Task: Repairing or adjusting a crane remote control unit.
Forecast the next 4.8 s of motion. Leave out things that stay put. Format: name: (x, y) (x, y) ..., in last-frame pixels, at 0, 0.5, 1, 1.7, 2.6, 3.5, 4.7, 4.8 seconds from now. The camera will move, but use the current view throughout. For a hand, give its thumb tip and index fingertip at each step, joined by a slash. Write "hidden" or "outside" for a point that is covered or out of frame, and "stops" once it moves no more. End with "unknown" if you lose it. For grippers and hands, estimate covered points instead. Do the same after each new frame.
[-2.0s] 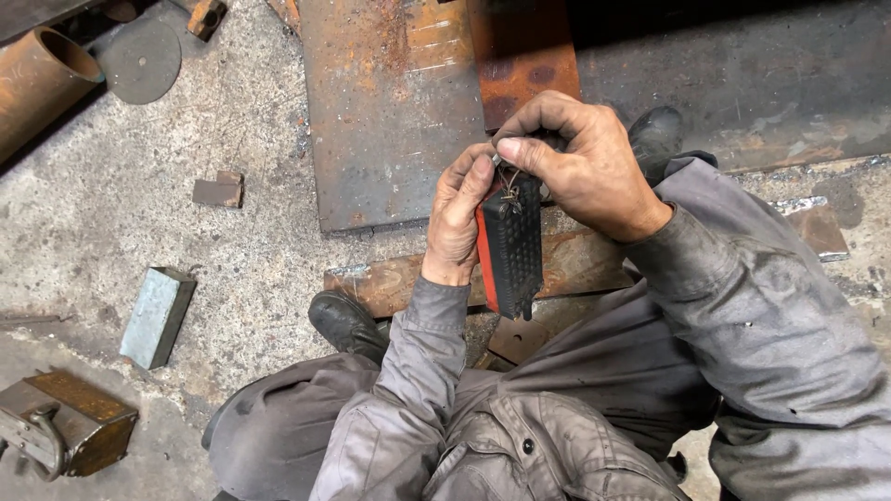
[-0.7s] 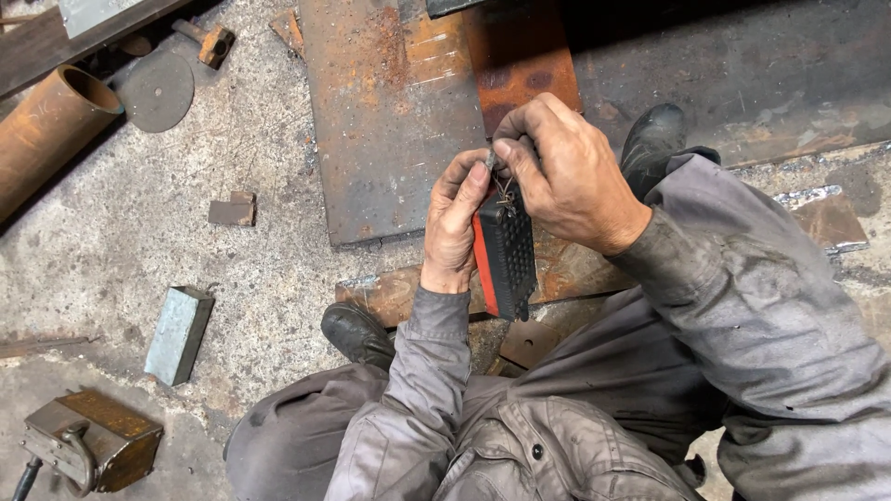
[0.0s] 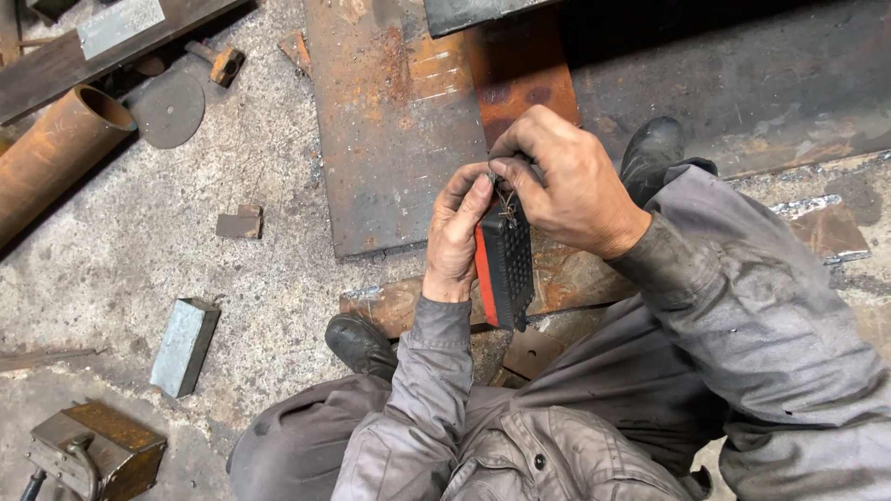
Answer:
left hand: (482, 183)/(496, 170) (473, 179)/(472, 159) (469, 175)/(472, 164) (478, 180)/(477, 175) (485, 178)/(479, 175) (477, 181)/(473, 174) (455, 180)/(462, 170) (448, 176)/(457, 166)
right hand: (498, 165)/(506, 155) (490, 176)/(487, 156) (488, 182)/(493, 165) (500, 184)/(502, 167) (499, 165)/(504, 151) (497, 158)/(496, 156) (537, 111)/(543, 145) (536, 113)/(539, 125)

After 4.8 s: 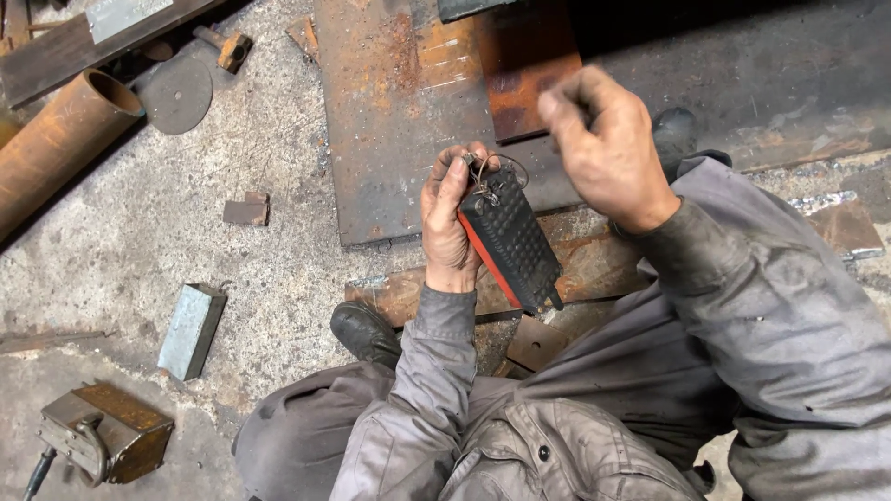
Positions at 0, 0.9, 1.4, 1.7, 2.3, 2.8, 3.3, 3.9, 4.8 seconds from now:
left hand: (457, 165)/(466, 154) (483, 171)/(486, 160) (486, 169)/(489, 159) (478, 166)/(482, 157) (481, 165)/(482, 155) (492, 166)/(496, 154) (490, 168)/(491, 158) (490, 170)/(490, 160) (482, 170)/(485, 161)
right hand: (547, 100)/(550, 112) (510, 162)/(511, 172) (527, 143)/(521, 153) (498, 153)/(503, 137) (507, 134)/(506, 142) (505, 142)/(509, 142) (497, 149)/(503, 139) (500, 151)/(508, 144) (496, 155)/(505, 148)

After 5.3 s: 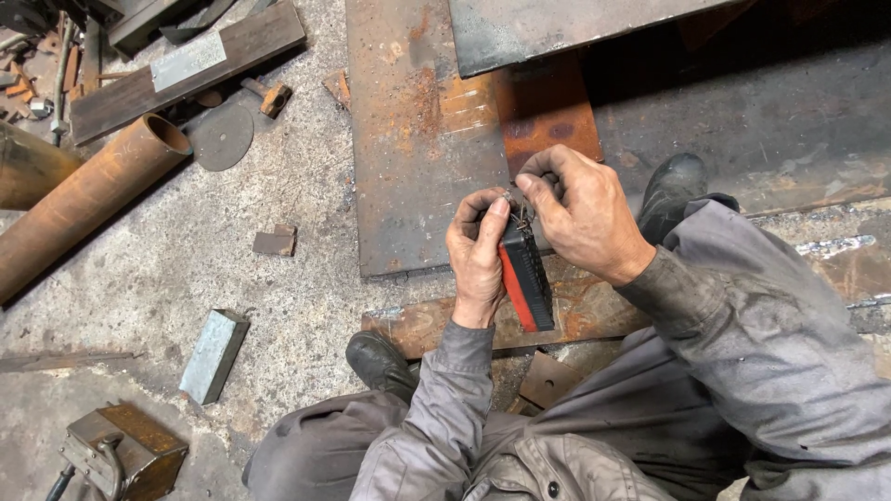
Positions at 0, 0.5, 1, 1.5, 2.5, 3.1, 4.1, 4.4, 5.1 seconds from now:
red and black crane remote control: (525, 276) (527, 280) (527, 280) (530, 281) (531, 281) (521, 274) (520, 293) stops
right hand: (524, 178)/(532, 175) (520, 193)/(527, 190) (521, 197)/(529, 195) (518, 193)/(531, 191) (524, 190)/(538, 187) (516, 200)/(514, 192) (513, 207)/(513, 192) (517, 195)/(524, 187) (511, 204)/(513, 193)

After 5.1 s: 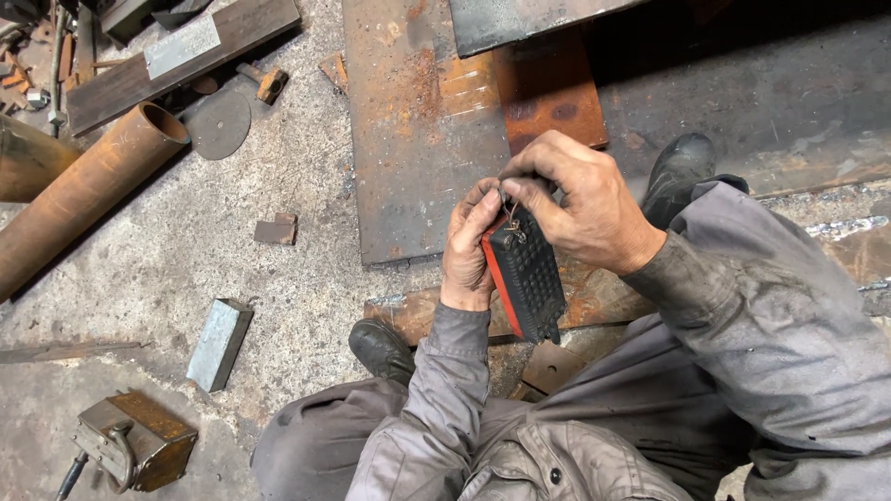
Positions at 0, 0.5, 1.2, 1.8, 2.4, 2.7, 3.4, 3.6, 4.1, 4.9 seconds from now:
red and black crane remote control: (523, 277) (524, 285) (522, 282) (523, 276) (533, 284) (539, 283) (538, 283) (528, 297) (516, 301) (509, 299)
left hand: (489, 196)/(501, 186) (498, 200)/(513, 191) (497, 198)/(509, 187) (492, 196)/(510, 187) (492, 205)/(506, 190) (483, 206)/(496, 194) (485, 218)/(499, 199) (486, 224)/(500, 203) (470, 216)/(483, 209) (477, 216)/(484, 208)
right hand: (511, 187)/(512, 175) (512, 188)/(515, 182) (512, 188)/(512, 178) (525, 156)/(537, 160) (517, 202)/(520, 187) (523, 193)/(519, 180) (532, 199)/(518, 183) (517, 208)/(514, 192) (513, 191)/(513, 177) (492, 210)/(494, 199)

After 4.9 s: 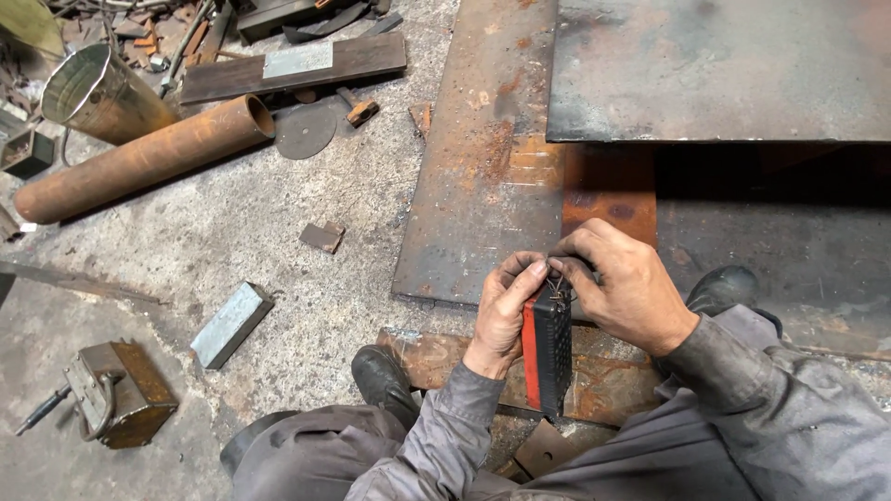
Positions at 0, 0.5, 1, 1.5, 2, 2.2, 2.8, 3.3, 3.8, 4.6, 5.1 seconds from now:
red and black crane remote control: (547, 349) (550, 346) (547, 341) (543, 338) (544, 337) (543, 337) (544, 339) (539, 336) (544, 344) (547, 344) (531, 325)
left hand: (537, 267)/(545, 262) (536, 264)/(544, 260) (544, 268)/(551, 263) (546, 272)/(553, 268) (542, 267)/(546, 263) (537, 264)/(542, 258) (547, 271)/(551, 268) (531, 263)/(537, 256) (547, 270)/(552, 264) (554, 273)/(558, 269) (502, 243)/(507, 241)
right hand: (558, 264)/(562, 255) (560, 249)/(565, 240) (558, 250)/(560, 252) (555, 249)/(558, 268) (565, 238)/(576, 253) (558, 245)/(563, 241) (556, 248)/(557, 265) (568, 224)/(574, 255) (556, 258)/(557, 256) (564, 246)/(563, 258) (573, 242)/(577, 223)

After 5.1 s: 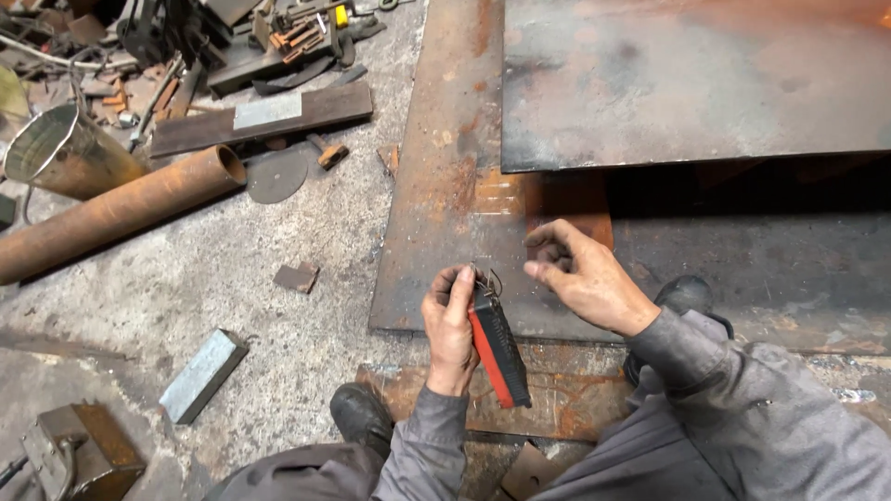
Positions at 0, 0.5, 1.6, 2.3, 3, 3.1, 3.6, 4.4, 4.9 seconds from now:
red and black crane remote control: (498, 349) (511, 363) (500, 365) (498, 368) (506, 363) (507, 364) (511, 369) (515, 375) (517, 373)
left hand: (465, 273)/(470, 271) (500, 294)/(503, 291) (505, 304)/(510, 302) (504, 312)/(511, 311) (496, 285)/(505, 281) (496, 287)/(507, 282) (500, 289)/(511, 287) stops
right hand: (528, 267)/(531, 250) (514, 288)/(517, 279) (517, 286)/(515, 293) (517, 304)/(514, 306) (513, 285)/(512, 265) (513, 287)/(512, 272) (519, 286)/(517, 276) (519, 289)/(526, 275) (529, 270)/(541, 273)

